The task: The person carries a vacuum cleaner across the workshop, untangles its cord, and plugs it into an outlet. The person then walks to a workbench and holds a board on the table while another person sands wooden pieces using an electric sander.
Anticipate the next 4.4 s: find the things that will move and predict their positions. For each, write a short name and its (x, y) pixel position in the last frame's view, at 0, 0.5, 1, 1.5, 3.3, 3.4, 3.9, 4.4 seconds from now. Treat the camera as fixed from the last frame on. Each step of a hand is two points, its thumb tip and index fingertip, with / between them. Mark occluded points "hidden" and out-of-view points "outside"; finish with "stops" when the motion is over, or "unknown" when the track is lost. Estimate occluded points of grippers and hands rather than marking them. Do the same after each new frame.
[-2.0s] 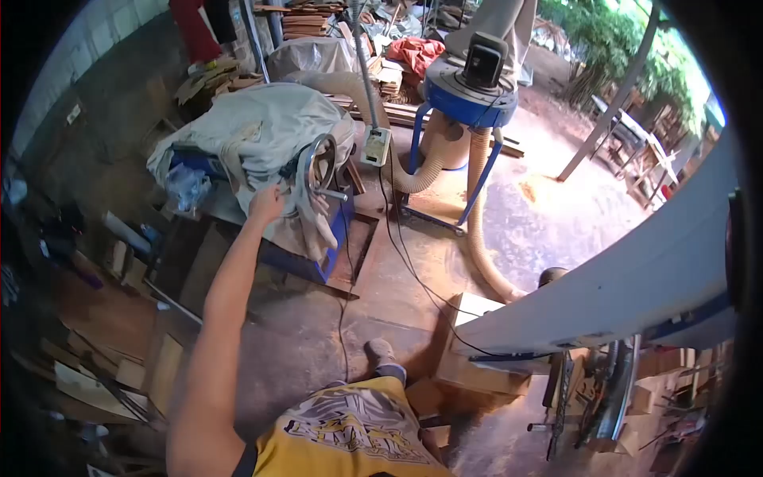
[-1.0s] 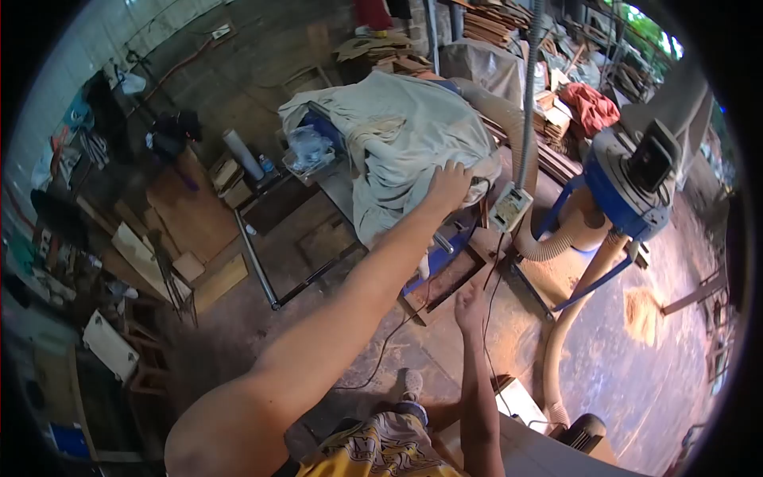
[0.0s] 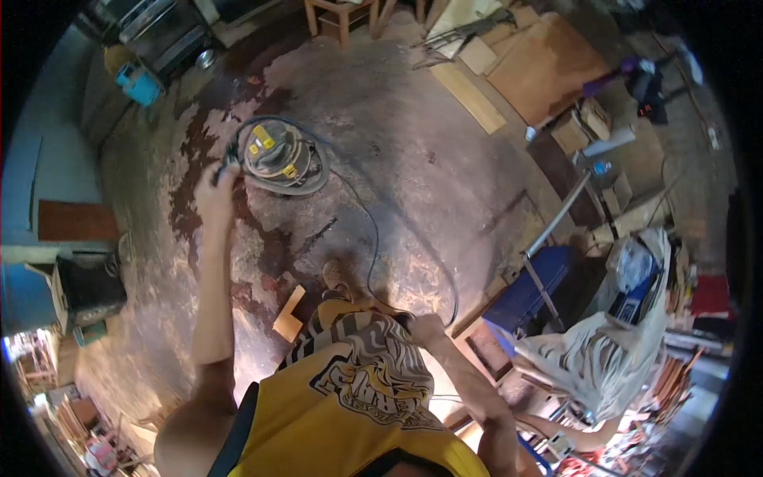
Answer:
grey and yellow canister vacuum cleaner: (279, 155) (279, 155) (279, 155) (279, 155) (123, 250) (113, 276) (107, 381) (150, 459)
black power cord with plug: (227, 165) (293, 169) (210, 147) (166, 179) (116, 327) (113, 351) (118, 435) outside
grey ribbed vacuum hose: (292, 190) (292, 190) (292, 190) (292, 190) (138, 320) (126, 344) (126, 425) outside
left hand: (242, 172)/(245, 167) (316, 189)/(321, 187) (195, 104)/(208, 93) (162, 188)/(171, 188) (114, 310)/(118, 312) (107, 335)/(112, 339) (111, 428)/(110, 421) outside
right hand: (416, 335)/(417, 333) outside (286, 152)/(291, 164) (245, 140)/(243, 133) (90, 244)/(89, 244) (85, 275)/(84, 274) (90, 383)/(91, 383) (134, 464)/(134, 464)

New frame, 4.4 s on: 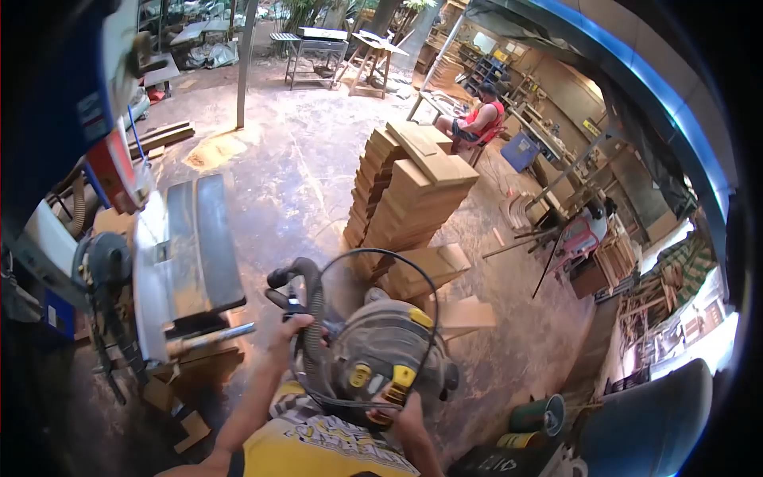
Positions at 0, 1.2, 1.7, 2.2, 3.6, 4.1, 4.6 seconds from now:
grey and yellow canister vacuum cleaner: (384, 358) (335, 102) (369, 86) (387, 72) (421, 59) (442, 66) (462, 73)
black power cord with plug: (290, 308) (288, 65) (333, 47) (358, 43) (419, 49) (436, 54) (455, 62)
grey ribbed vacuum hose: (314, 322) (273, 103) (319, 66) (350, 58) (412, 57) (431, 62) (451, 67)
left hand: (305, 319)/(317, 323) (283, 72)/(286, 81) (330, 51)/(332, 56) (358, 46)/(359, 49) (418, 52)/(418, 55) (435, 57)/(435, 59) (455, 64)/(455, 66)
right hand: (374, 403)/(385, 393) (338, 88)/(339, 88) (364, 73)/(365, 71) (386, 61)/(388, 62) (421, 51)/(422, 52) (442, 60)/(443, 60) (461, 67)/(461, 67)

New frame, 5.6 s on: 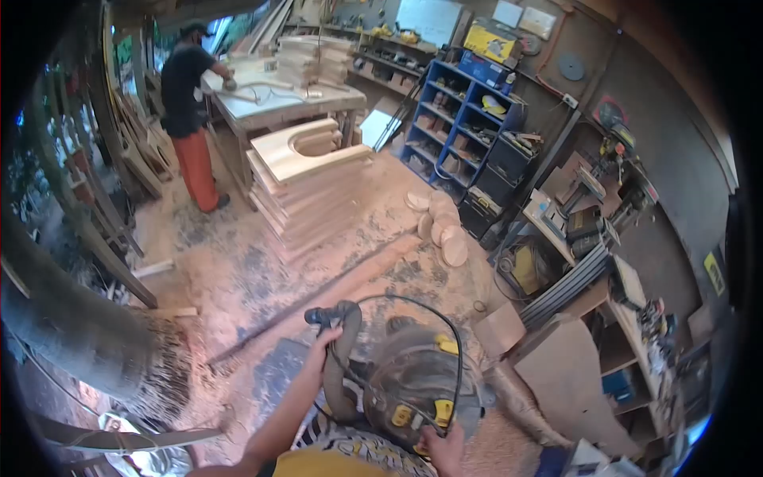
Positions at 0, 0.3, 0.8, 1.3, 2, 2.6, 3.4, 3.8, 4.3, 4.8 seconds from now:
grey and yellow canister vacuum cleaner: (423, 384) (447, 280) (463, 180) (434, 121) (403, 82) (374, 70) (342, 61) (323, 58) (309, 54) (302, 61)
black power cord with plug: (327, 327) (385, 212) (429, 133) (409, 89) (384, 64) (358, 54) (327, 47) (305, 45) (290, 45) (284, 50)
grey ribbed vacuum hose: (335, 364) (384, 254) (426, 152) (413, 104) (392, 67) (370, 62) (335, 56) (310, 51) (294, 49) (290, 49)
left hand: (336, 327)/(347, 335) (394, 216)/(401, 228) (433, 133)/(437, 141) (413, 86)/(418, 92) (390, 57)/(393, 60) (359, 48)/(362, 50) (330, 43)/(332, 44) (307, 42)/(310, 43) (290, 43)/(293, 44) (284, 48)/(287, 49)
right hand: (426, 427)/(431, 418) (462, 298)/(467, 294) (470, 174)/(472, 171) (440, 113)/(442, 112) (408, 75)/(408, 76) (381, 64)/(380, 63) (344, 56)/(344, 55) (327, 52)/(326, 52) (311, 48)/(311, 48) (303, 54)/(303, 55)

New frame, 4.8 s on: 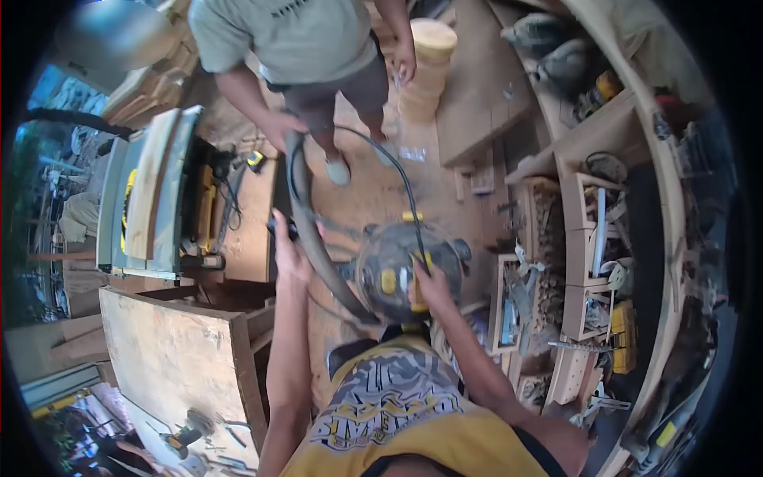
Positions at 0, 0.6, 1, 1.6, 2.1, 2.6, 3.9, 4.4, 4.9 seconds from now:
grey and yellow canister vacuum cleaner: (403, 270) (422, 243) (422, 232) stops
black power cord with plug: (281, 227) (308, 360) (329, 379) (342, 361) (232, 364) (109, 446) (372, 134) (422, 138) (452, 148)
grey ribbed vacuum hose: (312, 244) (371, 136) stops
left hand: (279, 210)/(308, 211) (303, 352)/(308, 353) (336, 380)/(334, 376) (357, 371)/(348, 357) (221, 357)/(226, 349) (109, 468)/(116, 465) (374, 141)/(371, 138) (396, 136)/(401, 129) (352, 96)/(361, 90)
right hand: (413, 264)/(413, 270) (446, 233)/(434, 241) (444, 226)/(432, 228) (437, 231)/(432, 223) (378, 279)/(372, 287) (419, 321)/(418, 323) (475, 157)/(480, 155) (427, 142)/(436, 116) (439, 147)/(443, 156)

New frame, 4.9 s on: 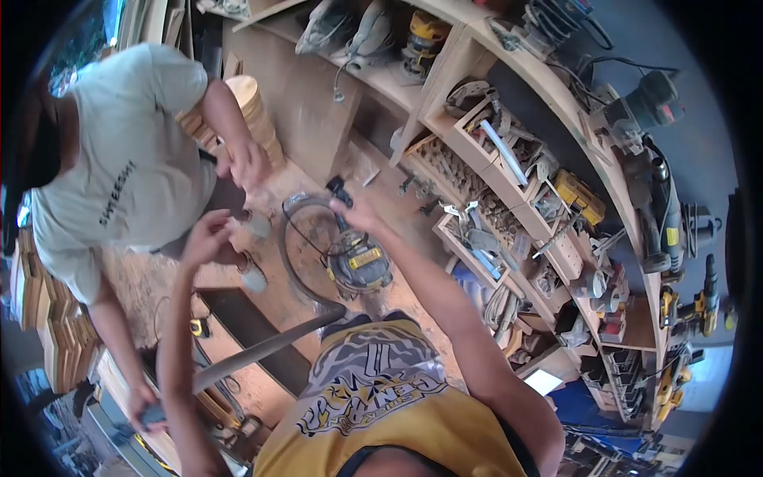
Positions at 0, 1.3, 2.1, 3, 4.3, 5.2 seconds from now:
grey and yellow canister vacuum cleaner: (360, 262) (360, 262) (360, 262) (356, 261) (337, 237) (362, 251)
black power cord with plug: (340, 193) (381, 353) (369, 408) (389, 408) (509, 454) (399, 383)
left hand: (232, 231)/(232, 216) (370, 339)/(373, 343) (412, 419)/(398, 418) (384, 396)/(387, 397) outside (387, 388)/(390, 378)
right hand: (330, 203)/(337, 205) (393, 363)/(395, 363) (403, 370)/(403, 364) (362, 268)/(356, 255) (350, 238)/(350, 237) (373, 263)/(373, 262)

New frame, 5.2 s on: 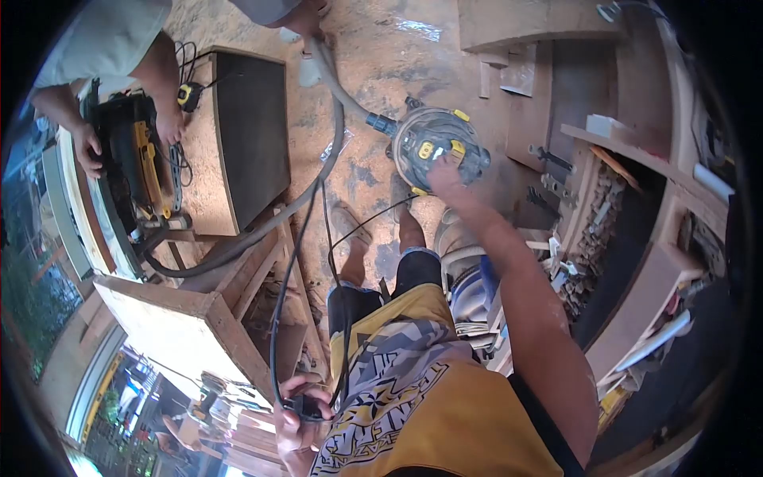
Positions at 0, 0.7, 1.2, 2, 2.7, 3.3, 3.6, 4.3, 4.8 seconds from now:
black power cord with plug: (304, 408) (479, 462) outside (602, 43) (599, 90) (612, 109) (612, 116) (614, 113) (617, 121)
left hand: (286, 411)/(305, 382) outside (469, 385)/(474, 338) (597, 46)/(577, 29) (595, 85)/(607, 92) (606, 101)/(617, 111) (607, 103)/(615, 112) (610, 102)/(619, 113) (611, 107)/(622, 118)
right hand: (432, 181)/(433, 178) (462, 435)/(469, 414) outside unknown

